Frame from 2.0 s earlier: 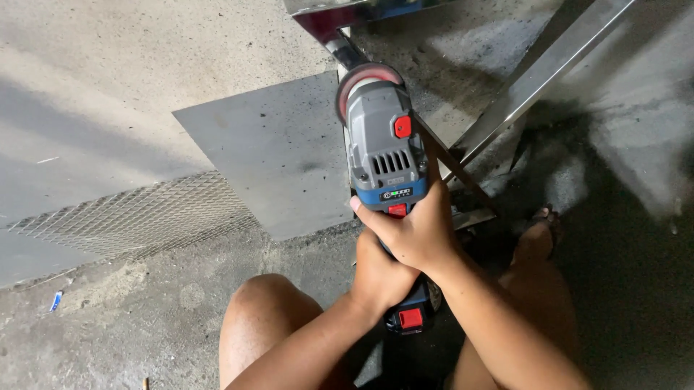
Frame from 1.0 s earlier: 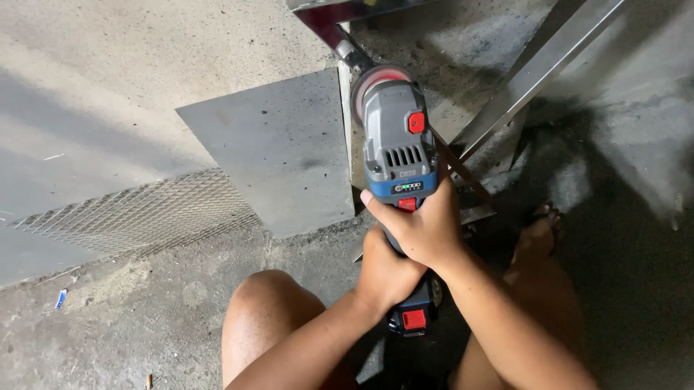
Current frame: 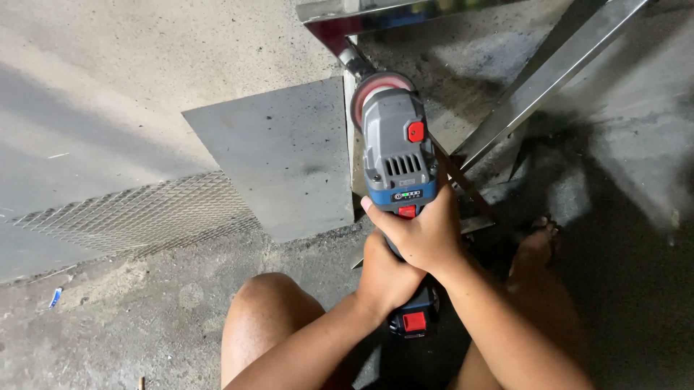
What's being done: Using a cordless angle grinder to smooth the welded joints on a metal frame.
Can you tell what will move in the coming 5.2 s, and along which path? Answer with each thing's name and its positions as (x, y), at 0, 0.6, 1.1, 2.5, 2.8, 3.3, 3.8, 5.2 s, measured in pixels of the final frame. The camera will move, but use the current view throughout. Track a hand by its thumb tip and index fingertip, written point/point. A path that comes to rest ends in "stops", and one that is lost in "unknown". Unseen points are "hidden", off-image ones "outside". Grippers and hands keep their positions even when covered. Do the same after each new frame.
gray and blue cordless angle grinder: (406, 200) (406, 203) (408, 205) (411, 209) (414, 199) (410, 192) (409, 192) (399, 187)
left hand: (439, 247)/(423, 233) (441, 249)/(425, 232) (438, 250)/(421, 236) (441, 255)/(427, 237) (438, 252)/(424, 235) (427, 247)/(413, 232) (421, 244)/(407, 233) (406, 243)/(392, 232)
right hand: (372, 203)/(390, 166) (372, 205)/(392, 168) (373, 205)/(390, 177) (376, 212)/(394, 184) (376, 196)/(400, 168) (372, 189)/(404, 161) (369, 189)/(395, 161) (357, 181)/(395, 144)

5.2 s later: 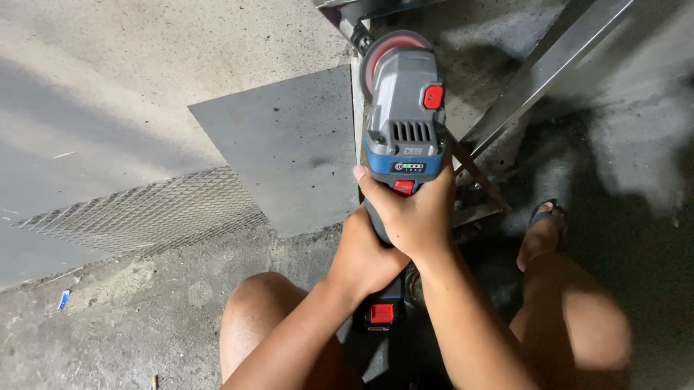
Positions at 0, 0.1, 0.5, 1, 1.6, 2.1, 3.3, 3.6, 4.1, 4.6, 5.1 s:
gray and blue cordless angle grinder: (404, 175) (402, 176) (413, 181) (408, 177) (409, 174) (387, 166) (409, 184) (419, 186) (412, 175) (421, 178) (401, 169)
left hand: (412, 233)/(398, 221) (410, 231)/(399, 220) (411, 236)/(400, 226) (406, 234)/(398, 223) (410, 235)/(401, 223) (403, 222)/(386, 218) (403, 238)/(397, 229) (409, 245)/(399, 231) (411, 231)/(400, 221) (414, 240)/(406, 226) (408, 224)/(395, 216)
right hand: (362, 169)/(401, 130) (360, 171)/(399, 130) (366, 177)/(400, 144) (363, 170)/(388, 142) (367, 166)/(395, 143) (343, 161)/(379, 121) (365, 178)/(389, 153) (370, 180)/(395, 158) (368, 169)/(389, 145) (377, 172)/(402, 150) (357, 163)/(393, 126)

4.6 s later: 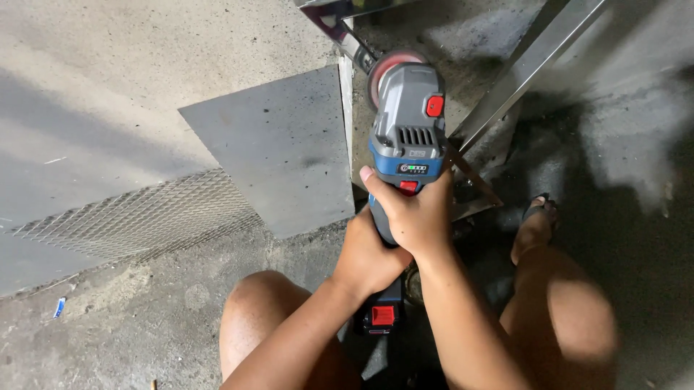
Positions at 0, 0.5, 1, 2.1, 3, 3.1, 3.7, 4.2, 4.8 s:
gray and blue cordless angle grinder: (409, 177) (389, 169) (394, 178) (397, 179) (401, 175) (399, 170) (387, 168) (387, 167) (401, 175)
left hand: (404, 238)/(396, 224) (397, 222)/(385, 215) (399, 231)/(389, 226) (403, 235)/(393, 226) (399, 235)/(390, 226) (399, 230)/(390, 221) (391, 218)/(381, 216) (398, 226)/(383, 221) (397, 234)/(387, 220)
right hand: (365, 172)/(390, 150) (345, 163)/(379, 126) (352, 173)/(380, 139) (356, 175)/(382, 146) (361, 171)/(390, 142) (357, 168)/(387, 139) (344, 163)/(371, 134) (341, 165)/(376, 132) (351, 174)/(374, 151)

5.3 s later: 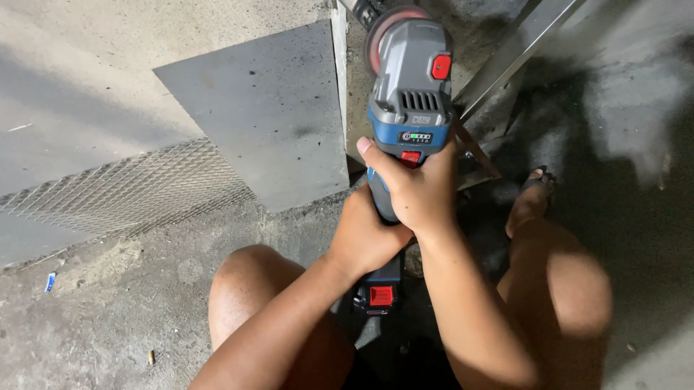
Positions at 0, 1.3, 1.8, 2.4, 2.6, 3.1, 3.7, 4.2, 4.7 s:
gray and blue cordless angle grinder: (411, 147) (408, 149) (415, 160) (400, 152) (406, 160) (413, 156) (393, 135) (393, 147) (405, 153)
left hand: (407, 219)/(395, 200) (412, 216)/(397, 198) (414, 230)/(400, 210) (415, 230)/(403, 211) (415, 231)/(402, 211) (418, 219)/(406, 205) (413, 201)/(401, 190) (411, 213)/(400, 202) (414, 217)/(403, 206)
right hand: (366, 141)/(391, 118) (362, 141)/(379, 136) (370, 153)/(386, 151) (355, 146)/(376, 129) (358, 157)/(378, 143) (371, 151)/(387, 142) (352, 135)/(386, 91) (343, 150)/(383, 92) (358, 150)/(384, 121)

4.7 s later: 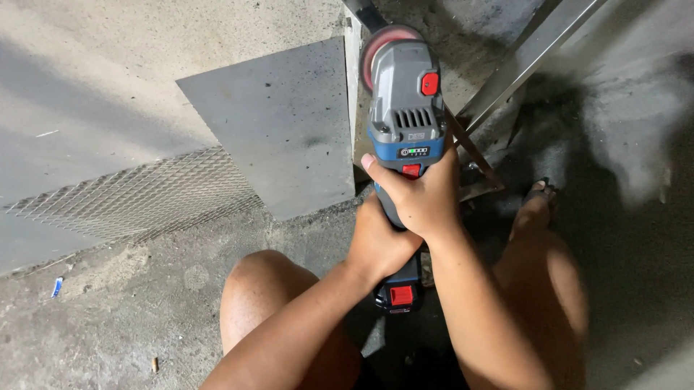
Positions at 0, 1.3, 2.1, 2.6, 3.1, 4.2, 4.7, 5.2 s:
gray and blue cordless angle grinder: (411, 160) (415, 168) (411, 161) (393, 142) (405, 156) (412, 166) (409, 168) (391, 135)
left hand: (419, 223)/(408, 212) (422, 241)/(408, 222) (417, 225)/(403, 211) (408, 201)/(392, 192) (413, 213)/(399, 200) (415, 232)/(400, 213) (421, 228)/(405, 211) (414, 194)/(394, 190)
right hand: (366, 158)/(391, 130) (374, 159)/(392, 156) (368, 152)/(387, 146) (349, 136)/(376, 101) (361, 150)/(388, 124) (369, 161)/(386, 160) (369, 163)/(387, 150) (348, 137)/(381, 101)

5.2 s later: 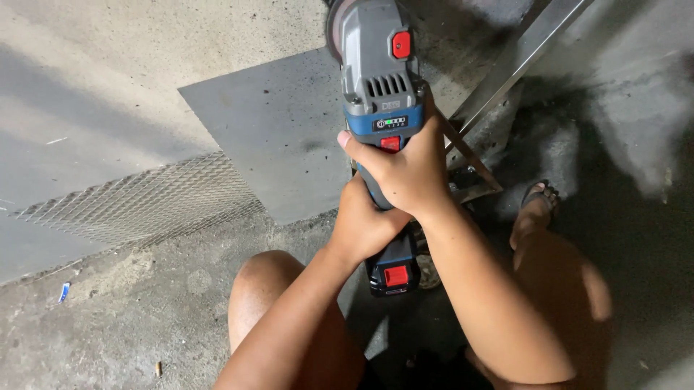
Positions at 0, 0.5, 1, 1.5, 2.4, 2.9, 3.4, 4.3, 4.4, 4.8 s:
gray and blue cordless angle grinder: (389, 133) (402, 146) (402, 147) (388, 135) (386, 137) (437, 181) (448, 180) (393, 164) (388, 160) (383, 158)
left hand: (413, 191)/(393, 188) (417, 202)/(399, 198) (411, 207)/(398, 194) (406, 199)/(395, 192) (418, 215)/(403, 202) (427, 246)/(411, 222) (418, 253)/(404, 226) (375, 237)/(370, 211) (373, 232)/(368, 207) (368, 231)/(365, 209)
right hand: (347, 136)/(378, 100) (353, 147)/(384, 108) (355, 145)/(380, 111) (347, 135)/(381, 99) (348, 138)/(382, 96) (390, 173)/(417, 154) (407, 161)/(435, 151) (336, 148)/(362, 131) (341, 151)/(369, 118) (329, 143)/(357, 123)

